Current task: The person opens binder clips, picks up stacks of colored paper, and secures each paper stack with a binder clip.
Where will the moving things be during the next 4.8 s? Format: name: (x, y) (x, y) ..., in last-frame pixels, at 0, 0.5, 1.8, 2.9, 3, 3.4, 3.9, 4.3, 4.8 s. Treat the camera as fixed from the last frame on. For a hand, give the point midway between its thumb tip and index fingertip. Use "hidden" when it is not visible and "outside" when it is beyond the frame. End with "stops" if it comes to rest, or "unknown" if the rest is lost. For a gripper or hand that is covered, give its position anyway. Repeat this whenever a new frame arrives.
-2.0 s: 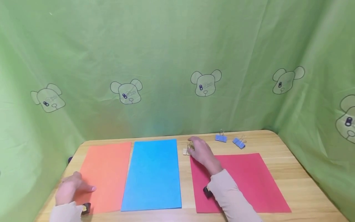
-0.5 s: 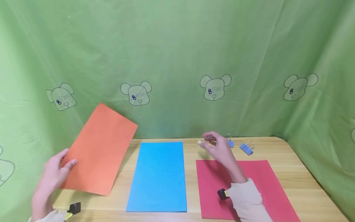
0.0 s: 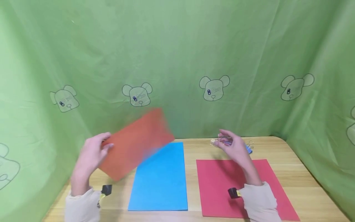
orange paper stack: (135, 144) (158, 150) (157, 150) (156, 156) (156, 153) (156, 149) (156, 146) stops
yellow binder clip: (215, 142) (225, 144) (225, 147) (224, 150) (224, 150) (224, 150) (227, 148) stops
left hand: (123, 142) (151, 143) (141, 145) (146, 153) stops
right hand: (225, 136) (235, 139) (234, 144) (233, 141) (232, 142) (234, 143) (237, 140) (238, 139) (237, 143)

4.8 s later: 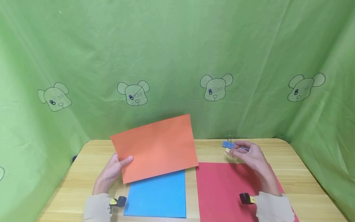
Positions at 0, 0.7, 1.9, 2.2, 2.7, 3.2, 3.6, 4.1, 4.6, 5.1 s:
orange paper stack: (156, 149) (159, 151) (162, 151) (162, 150) (162, 149) (162, 150) (162, 151) (164, 152) (166, 154) (167, 155)
yellow binder clip: (229, 152) (229, 152) (227, 146) (226, 145) (226, 145) (225, 146) (222, 146) (221, 148) (219, 149) (218, 150)
left hand: (142, 154) (145, 156) (148, 156) (147, 156) (147, 156) (148, 156) (148, 156) (148, 158) (151, 159) (153, 159)

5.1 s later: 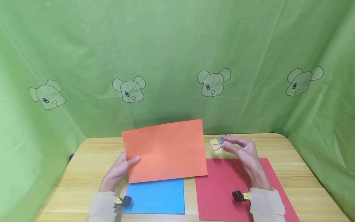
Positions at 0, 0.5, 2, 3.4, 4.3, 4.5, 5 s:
orange paper stack: (165, 152) (167, 151) (174, 151) (176, 150) (186, 156) (187, 161) (185, 163)
yellow binder clip: (216, 146) (214, 146) (212, 143) (211, 139) (220, 136) (217, 137) (216, 137)
left hand: (151, 156) (152, 156) (158, 155) (159, 157) (162, 158) (165, 159) (164, 156)
right hand: (232, 141) (230, 140) (228, 138) (229, 135) (237, 128) (234, 128) (233, 129)

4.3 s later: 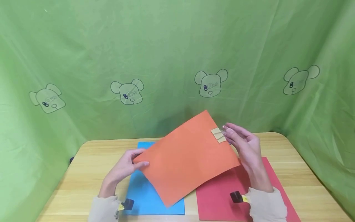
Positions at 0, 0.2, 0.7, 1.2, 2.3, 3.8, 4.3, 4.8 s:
orange paper stack: (185, 157) (186, 161) (184, 164) (168, 154) (123, 156) hidden (99, 177) (99, 176)
yellow binder clip: (218, 136) (215, 137) (214, 137) (191, 123) (140, 122) hidden (109, 145) (109, 145)
left hand: (161, 158) (164, 160) (163, 157) (146, 152) (103, 157) unknown
right hand: (235, 127) (232, 128) (230, 129) (239, 131) (255, 140) (257, 138) (256, 139) (258, 141)

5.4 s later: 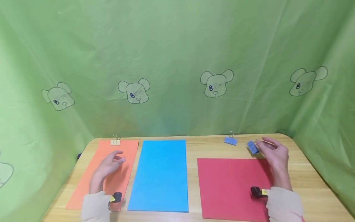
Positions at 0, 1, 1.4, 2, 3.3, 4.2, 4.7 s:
blue paper stack: (161, 174) (161, 174) (161, 174) (162, 175) (162, 161) (158, 142) (162, 135)
left hand: (133, 156) (157, 159) (156, 161) (155, 162) (152, 149) (146, 137) (149, 136)

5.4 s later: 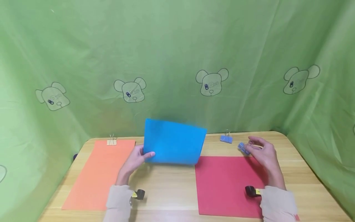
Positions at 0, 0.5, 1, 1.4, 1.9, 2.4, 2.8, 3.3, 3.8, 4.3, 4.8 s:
blue paper stack: (172, 143) (159, 138) (162, 151) (166, 152) (161, 151) (163, 158) (162, 159) (162, 159) (161, 160) (160, 160) (162, 159)
left hand: (163, 151) (148, 136) (164, 141) (169, 141) (154, 143) (152, 148) (153, 148) (154, 146) (148, 146) (142, 141) (146, 147)

